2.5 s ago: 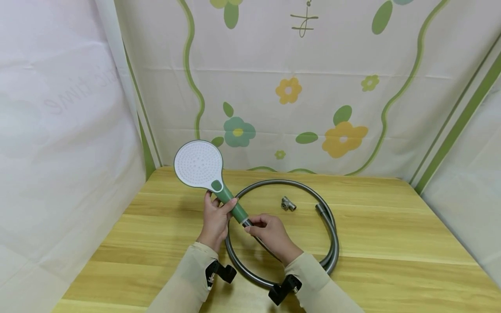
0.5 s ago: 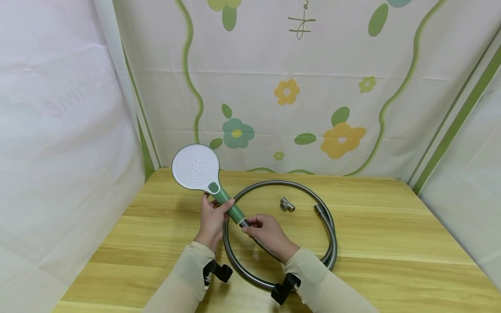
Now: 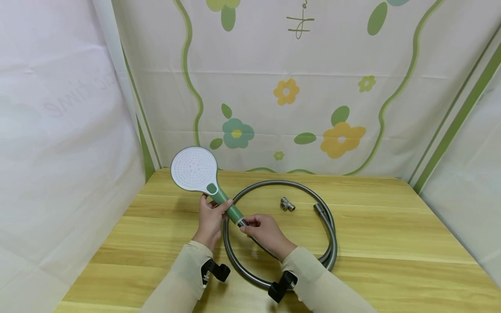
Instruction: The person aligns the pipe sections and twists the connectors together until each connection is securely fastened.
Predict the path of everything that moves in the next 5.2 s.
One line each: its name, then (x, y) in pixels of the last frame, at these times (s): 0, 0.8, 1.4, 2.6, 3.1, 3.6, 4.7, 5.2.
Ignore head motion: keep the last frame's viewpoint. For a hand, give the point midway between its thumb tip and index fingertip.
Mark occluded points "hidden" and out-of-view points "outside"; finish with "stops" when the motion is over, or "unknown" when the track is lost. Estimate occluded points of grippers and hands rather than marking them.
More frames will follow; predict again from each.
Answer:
green and white shower head: (204, 180) (201, 182) (201, 185) (202, 189) stops
right hand: (239, 228) (236, 229) (237, 228) (244, 230) (246, 231) stops

